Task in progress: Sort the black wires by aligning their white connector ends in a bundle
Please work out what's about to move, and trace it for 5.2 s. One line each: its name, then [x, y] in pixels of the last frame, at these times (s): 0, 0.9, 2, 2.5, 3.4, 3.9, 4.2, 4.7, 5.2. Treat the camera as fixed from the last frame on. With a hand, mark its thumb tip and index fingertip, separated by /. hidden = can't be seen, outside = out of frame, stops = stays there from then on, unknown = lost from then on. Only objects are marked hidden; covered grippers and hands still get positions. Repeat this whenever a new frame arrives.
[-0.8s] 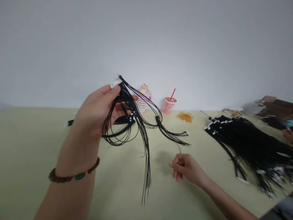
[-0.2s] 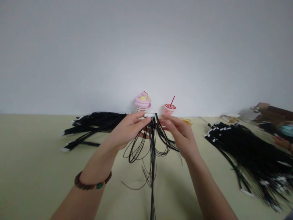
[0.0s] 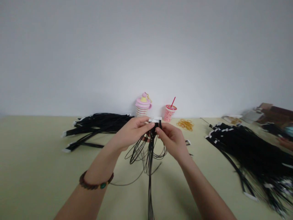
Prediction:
long looped black wire harness with white connectors: [152, 136] [159, 141] [159, 143] [160, 145] [145, 144] [149, 141] [148, 139] [151, 136] [148, 139]
left hand: [157, 124]/[159, 126] [159, 131]/[157, 133] [160, 132]/[162, 137] [167, 132]/[166, 138] [150, 129]/[152, 136] [152, 125]/[151, 131] [149, 122]/[149, 128] [152, 120]/[153, 127] [153, 124]/[153, 129]
right hand: [157, 129]/[153, 126] [163, 127]/[160, 126] [164, 128]/[159, 128] [163, 131]/[159, 132] [174, 142]/[170, 139] [163, 145]/[168, 136] [157, 149]/[161, 151] [116, 210]/[117, 171] [131, 203]/[127, 170]

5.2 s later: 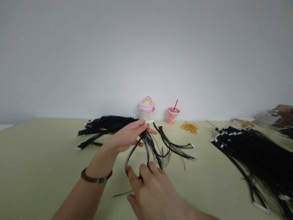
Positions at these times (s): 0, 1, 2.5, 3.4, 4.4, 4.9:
long looped black wire harness with white connectors: [147, 139] [157, 156] [156, 180] [155, 177] stops
left hand: [151, 125]/[152, 130] [159, 141]/[158, 145] [156, 163]/[154, 169] [154, 160]/[154, 164] [154, 164]/[159, 166] [154, 163]/[165, 168]
right hand: [130, 198]/[127, 167] [175, 172]/[169, 168] [180, 159]/[180, 165] [205, 217]/[193, 211] [161, 177]/[158, 178] [162, 176]/[158, 178]

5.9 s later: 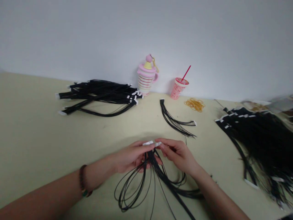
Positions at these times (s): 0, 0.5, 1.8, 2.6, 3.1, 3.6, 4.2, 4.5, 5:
left hand: [155, 145]/[160, 148] [153, 151]/[160, 152] [153, 141]/[158, 145] [154, 146]/[158, 150] [155, 145]/[152, 158] [153, 145]/[157, 147] [154, 148]/[158, 152] [154, 148]/[157, 156] [151, 148]/[154, 140]
right hand: [161, 146]/[154, 144] [161, 145]/[155, 144] [151, 176]/[159, 174] [161, 167]/[165, 167] [155, 155]/[157, 166] [156, 157]/[157, 163] [155, 160]/[155, 165] [161, 162]/[158, 166] [185, 159]/[182, 161]

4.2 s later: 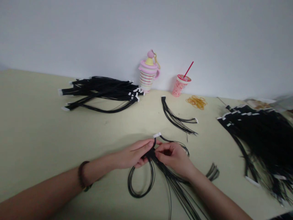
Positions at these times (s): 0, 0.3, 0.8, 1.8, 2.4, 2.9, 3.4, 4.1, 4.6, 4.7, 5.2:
long looped black wire harness with white connectors: [153, 157] [153, 157] [153, 157] [153, 155] [153, 153] [152, 151] stops
left hand: [155, 144]/[159, 148] [155, 144]/[158, 152] [152, 143]/[155, 136] [151, 138]/[152, 143] [153, 137]/[153, 142] [152, 137]/[150, 143] [153, 137]/[151, 143] [152, 135]/[154, 141] [152, 136]/[154, 143] stops
right hand: [156, 155]/[155, 160] [161, 157]/[159, 161] [185, 154]/[182, 156] [164, 148]/[161, 155] [184, 128]/[177, 129] [219, 116]/[218, 114] [161, 143]/[160, 151] [168, 139]/[167, 145] [162, 147]/[162, 153] stops

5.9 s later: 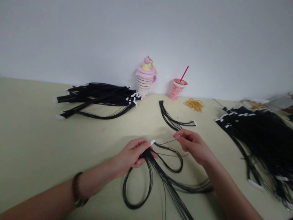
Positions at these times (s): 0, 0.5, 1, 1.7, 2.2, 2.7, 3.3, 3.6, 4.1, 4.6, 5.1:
right hand: [174, 137]/[174, 139] [163, 154]/[161, 156] [158, 156]/[153, 157] [227, 120]/[228, 120] [166, 157]/[168, 166] [163, 157]/[166, 167] [163, 157]/[167, 167] [161, 157]/[163, 165] [159, 156]/[161, 163] stops

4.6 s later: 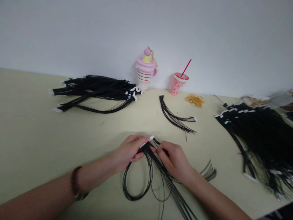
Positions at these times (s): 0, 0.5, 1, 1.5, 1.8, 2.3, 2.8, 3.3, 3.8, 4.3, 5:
right hand: [159, 150]/[161, 158] [158, 149]/[161, 157] [159, 150]/[161, 158] [160, 150]/[161, 158] [160, 148]/[160, 157] [158, 149]/[158, 157] [175, 131]/[175, 134] [152, 163]/[152, 168] [159, 152]/[159, 157] [158, 152]/[152, 154] [158, 151]/[164, 162]

